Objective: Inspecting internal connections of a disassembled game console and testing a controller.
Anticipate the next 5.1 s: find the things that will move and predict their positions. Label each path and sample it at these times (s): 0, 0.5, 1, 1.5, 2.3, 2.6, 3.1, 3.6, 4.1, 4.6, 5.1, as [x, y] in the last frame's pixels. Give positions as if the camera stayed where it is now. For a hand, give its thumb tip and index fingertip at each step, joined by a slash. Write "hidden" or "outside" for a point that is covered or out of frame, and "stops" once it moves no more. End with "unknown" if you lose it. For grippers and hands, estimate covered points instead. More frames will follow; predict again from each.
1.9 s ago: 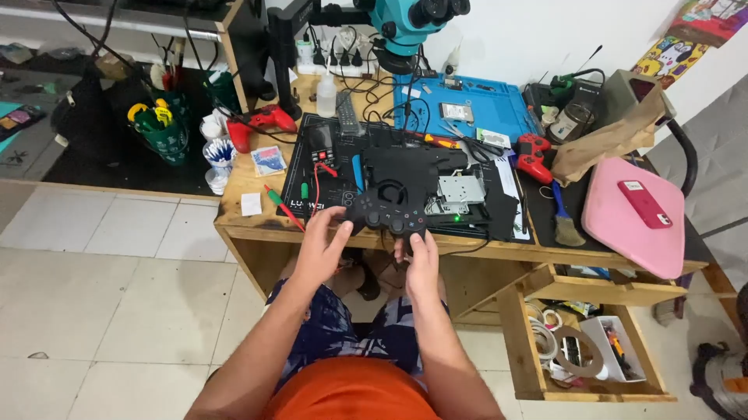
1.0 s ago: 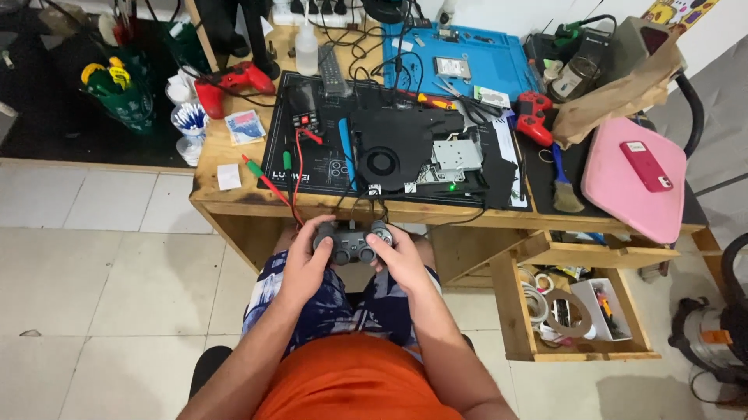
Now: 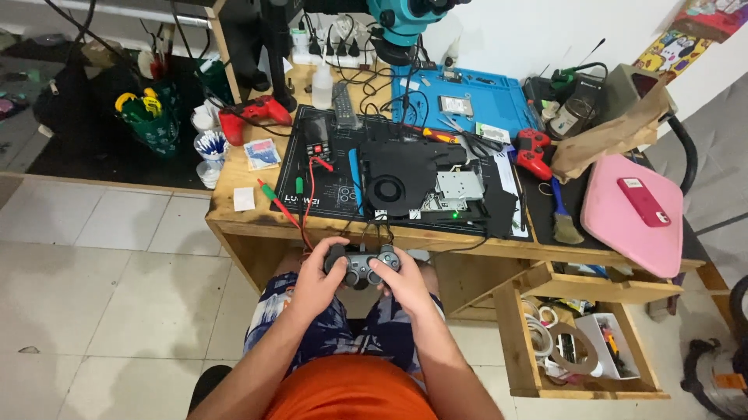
left hand: [340, 258]/[347, 242] [355, 264]/[351, 240] stops
right hand: [370, 262]/[377, 255] [373, 265]/[381, 252] [373, 265]/[382, 251] [363, 273]/[384, 241] [364, 265]/[386, 232] [360, 273]/[382, 232] [361, 278]/[383, 230] [365, 267]/[385, 231] stops

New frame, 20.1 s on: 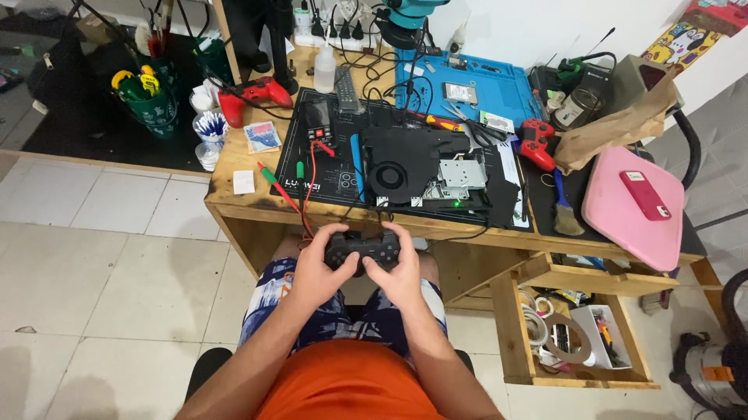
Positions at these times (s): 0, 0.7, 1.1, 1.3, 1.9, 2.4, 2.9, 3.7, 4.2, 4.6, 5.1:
black game controller: [362, 249] [364, 249] [365, 248] [361, 243] [351, 203] [336, 191] [333, 184] [335, 185] [329, 188] stops
thin black tweezers: [528, 199] [528, 199] [528, 199] [528, 199] [528, 199] [528, 199] [528, 199] [528, 199] [528, 199] [522, 190] [542, 190]
left hand: [354, 255]/[347, 227] [357, 260]/[349, 225] [359, 258]/[348, 223] [359, 254]/[344, 214] [342, 216]/[325, 193] [328, 200]/[322, 187] [328, 187]/[324, 180] [344, 193]/[340, 191] [450, 201]/[453, 195] [455, 201]/[451, 203] [457, 198]/[451, 205]
right hand: [366, 261]/[384, 224] [371, 263]/[394, 222] [367, 262]/[390, 221] [362, 262]/[384, 218] [342, 241]/[371, 214] [327, 248]/[356, 208] [340, 260]/[351, 226] [375, 264]/[372, 255] [517, 208]/[521, 207] [520, 187]/[528, 188] [540, 191]/[545, 187]

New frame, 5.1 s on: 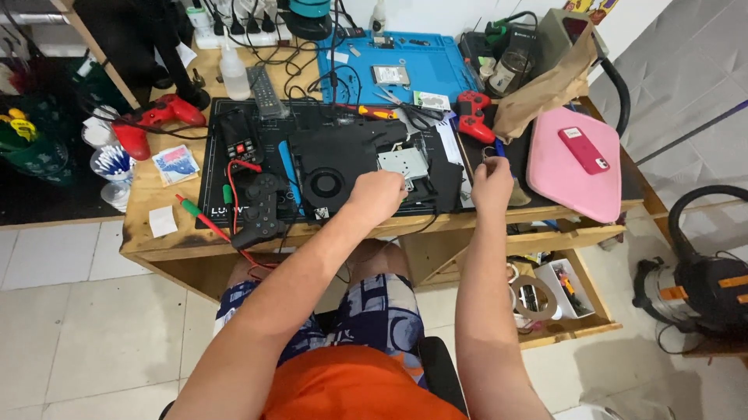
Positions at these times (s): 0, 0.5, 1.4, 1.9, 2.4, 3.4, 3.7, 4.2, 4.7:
thin black tweezers: [485, 167] [452, 214] [440, 224] stops
right hand: [484, 166]/[488, 161] [450, 211]/[459, 186] [421, 213]/[432, 214] stops

